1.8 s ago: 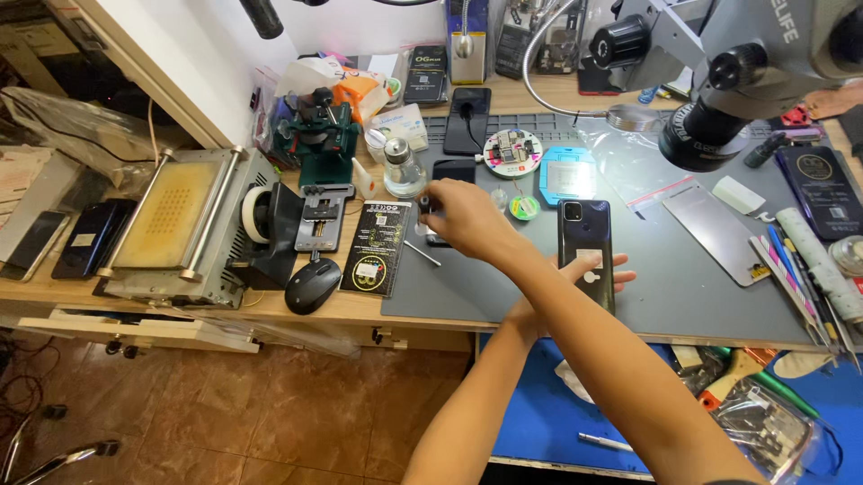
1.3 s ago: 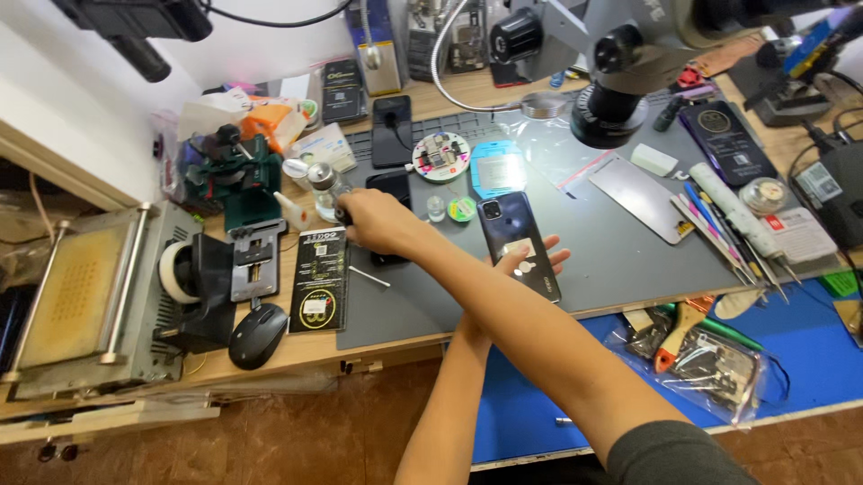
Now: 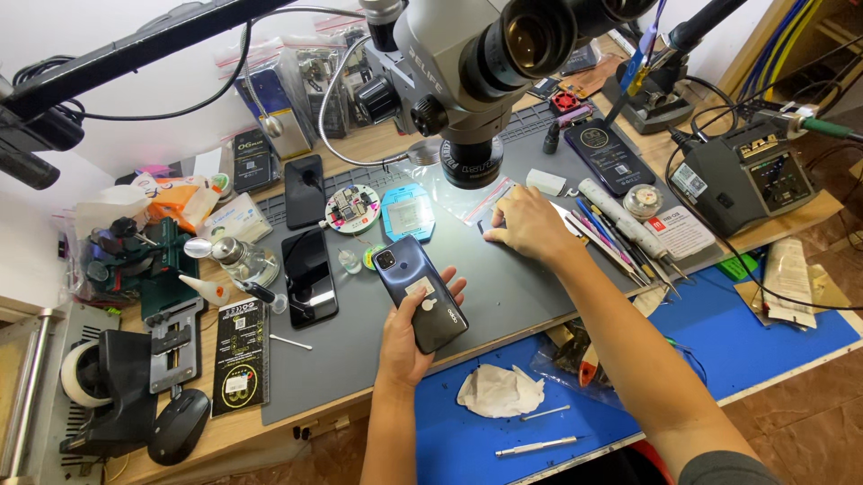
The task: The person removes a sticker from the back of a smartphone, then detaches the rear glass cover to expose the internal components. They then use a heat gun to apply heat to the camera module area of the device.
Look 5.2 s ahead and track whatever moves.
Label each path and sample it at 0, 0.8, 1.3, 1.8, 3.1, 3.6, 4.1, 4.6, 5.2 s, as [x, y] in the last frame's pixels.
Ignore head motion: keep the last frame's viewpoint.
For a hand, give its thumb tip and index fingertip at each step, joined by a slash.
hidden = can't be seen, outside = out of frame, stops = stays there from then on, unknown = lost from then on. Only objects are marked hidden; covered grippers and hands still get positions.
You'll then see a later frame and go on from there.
dark blue Oppo smartphone with stickers: [419, 294] [424, 293] [425, 292] [429, 293] [428, 295] [421, 298] [433, 299] stops
flat white oval pry card: [649, 302] [649, 302] [649, 302] [649, 302] [664, 296] [779, 306] [476, 255] [475, 264] [463, 269]
left hand: [425, 288]/[436, 271] [431, 287]/[434, 264] [432, 290]/[446, 276] [434, 289]/[450, 281] [434, 292]/[448, 276] [419, 288]/[437, 277] [433, 291]/[425, 270] [440, 288]/[422, 260] [442, 289]/[419, 259]
right hand: [488, 237]/[498, 226] [515, 189]/[505, 197] [604, 288]/[594, 280] [577, 369]/[566, 359] [659, 308]/[675, 303] [804, 313]/[828, 291] [467, 257]/[471, 248] [469, 251]/[468, 256] [461, 260]/[459, 261]

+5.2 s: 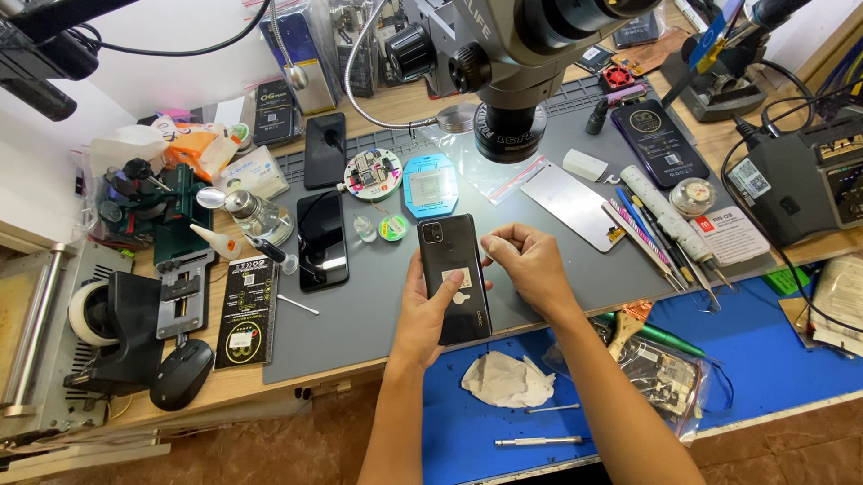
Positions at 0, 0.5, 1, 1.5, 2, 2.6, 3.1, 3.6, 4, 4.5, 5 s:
flat white oval pry card: [485, 251] [481, 247] [498, 265] [477, 306] [475, 291] [477, 291] [479, 285] [482, 273] [483, 277] [483, 277] [479, 288]
left hand: [460, 270]/[439, 235] [461, 270]/[441, 235] [433, 260]/[436, 242] [431, 261]/[435, 249] [436, 262]/[436, 249] [450, 262]/[449, 252] [460, 262]/[455, 253] [460, 262]/[456, 254] [447, 260]/[448, 254] [448, 263]/[418, 227] [447, 260]/[414, 227]
right hand: [484, 240]/[482, 242] [482, 245]/[481, 245] [492, 251]/[490, 247] [473, 291]/[473, 300] [476, 285]/[479, 292] [479, 282]/[475, 288] [480, 275]/[478, 281] [478, 259]/[481, 267] [477, 256]/[480, 275] [480, 263]/[484, 278] [482, 279]/[487, 293]

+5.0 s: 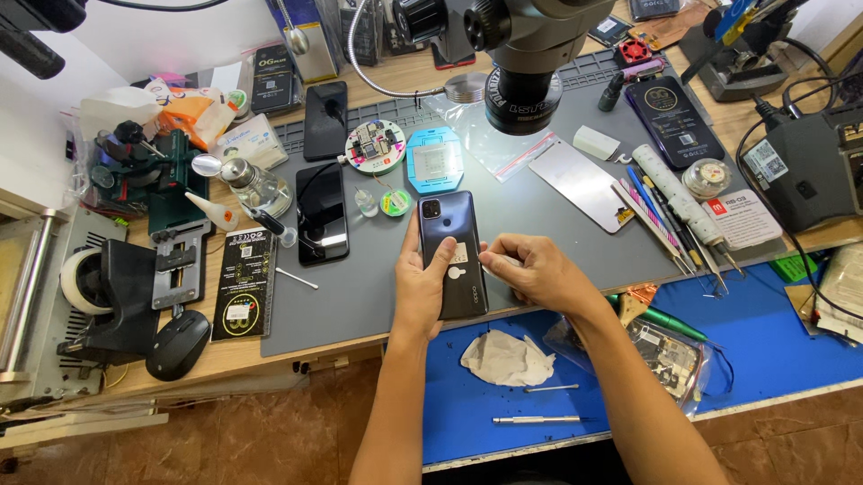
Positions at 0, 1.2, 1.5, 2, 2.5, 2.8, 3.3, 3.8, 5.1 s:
dark blue Oppo smartphone with stickers: [453, 255] [462, 257] [462, 258] [456, 256] [452, 253] [451, 253] [444, 253] [422, 249] [395, 243]
flat white oval pry card: [485, 265] [493, 208] [492, 207] [487, 261] [489, 297] [491, 302] [492, 299] [489, 279] [467, 264]
left hand: [452, 237]/[418, 203] [465, 242]/[438, 203] [459, 243]/[433, 207] [456, 238]/[425, 204] [450, 235]/[437, 213] [449, 235]/[435, 214] [442, 233]/[424, 217] [417, 233]/[385, 224] [405, 230]/[421, 220]
right hand: [487, 258]/[491, 273] [493, 196]/[495, 219] [492, 195]/[494, 217] [485, 246]/[491, 267] [486, 282]/[496, 301] [488, 286]/[500, 306] [491, 284]/[498, 304] [485, 266]/[490, 287] [471, 251]/[467, 268]

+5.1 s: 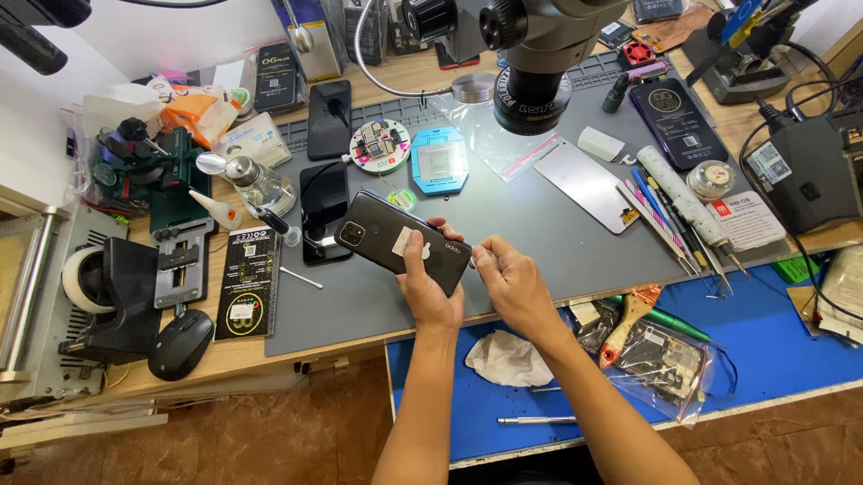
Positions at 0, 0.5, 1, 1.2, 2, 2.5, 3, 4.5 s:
dark blue Oppo smartphone with stickers: [403, 242] [399, 241] [409, 243] [411, 241] [410, 247] [432, 240] [453, 241] [422, 240]
flat white oval pry card: [475, 264] [455, 293] [478, 275] [481, 275] [481, 267] [490, 256] [509, 281] [480, 284]
left hand: [414, 229]/[430, 219] [410, 230]/[424, 221] [417, 226]/[428, 220] [422, 225]/[431, 219] [418, 229]/[427, 220] [451, 224]/[465, 224] [469, 232]/[468, 228] [426, 225]/[422, 218]
right hand: [479, 250]/[474, 268] [457, 283]/[461, 296] [481, 257]/[479, 280] [484, 257]/[483, 280] [488, 252]/[483, 273] [494, 256]/[505, 273] [503, 259]/[505, 270] [481, 266]/[493, 282]

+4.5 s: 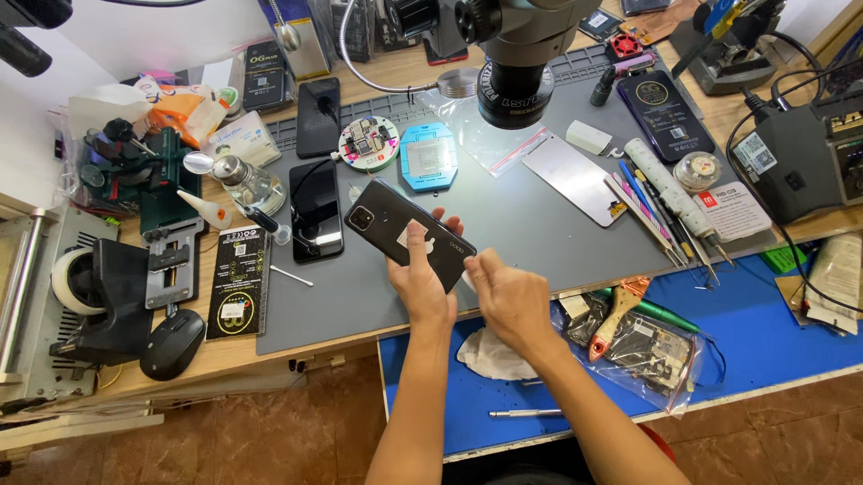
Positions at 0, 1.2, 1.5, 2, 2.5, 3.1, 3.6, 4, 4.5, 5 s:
dark blue Oppo smartphone with stickers: [410, 236] [402, 239] [401, 237] [431, 236] [435, 235] [430, 236] [420, 235] [417, 236] [418, 234] [408, 237]
flat white oval pry card: [469, 279] [475, 277] [465, 289] [480, 240] [474, 235] [486, 259] [484, 268] [472, 240] [485, 279] [484, 274]
left hand: [413, 221]/[409, 213] [392, 226]/[401, 217] [389, 232]/[400, 211] [427, 226]/[437, 220] [439, 224]/[447, 219] [428, 219]/[441, 214] [428, 219]/[434, 210] [428, 221]/[433, 211] [425, 221]/[429, 209] [412, 224]/[418, 213]
right hand: [469, 261]/[482, 276] [473, 258]/[476, 281] [463, 270]/[467, 292] [479, 228]/[482, 235] [475, 229]/[481, 233] [486, 249]/[491, 262] [484, 241]/[482, 252] [483, 226]/[482, 242] [485, 241]/[485, 253] [467, 255]/[475, 259]

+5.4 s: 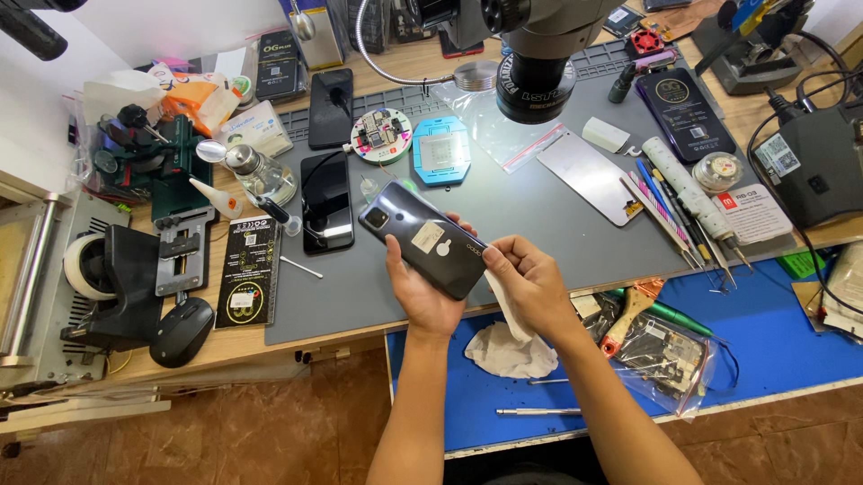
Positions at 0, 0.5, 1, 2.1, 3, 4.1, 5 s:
dark blue Oppo smartphone with stickers: [423, 241] [411, 252] [404, 253] [479, 254] [476, 243] [458, 249] [468, 255]
flat white oval pry card: [504, 300] [489, 313] [474, 311] [554, 261] [529, 208] hidden hidden
left hand: [389, 237]/[436, 209] [385, 240]/[411, 208] [385, 245]/[401, 211] [459, 258]/[456, 226] [480, 248]/[469, 220] [443, 239]/[472, 231] [483, 249]/[485, 247]
right hand: [488, 248]/[482, 258] [474, 278]/[475, 293] [464, 288]/[468, 301] [539, 209]/[529, 229] [486, 208]/[497, 171] [545, 184]/[520, 163] [519, 205]/[518, 200]

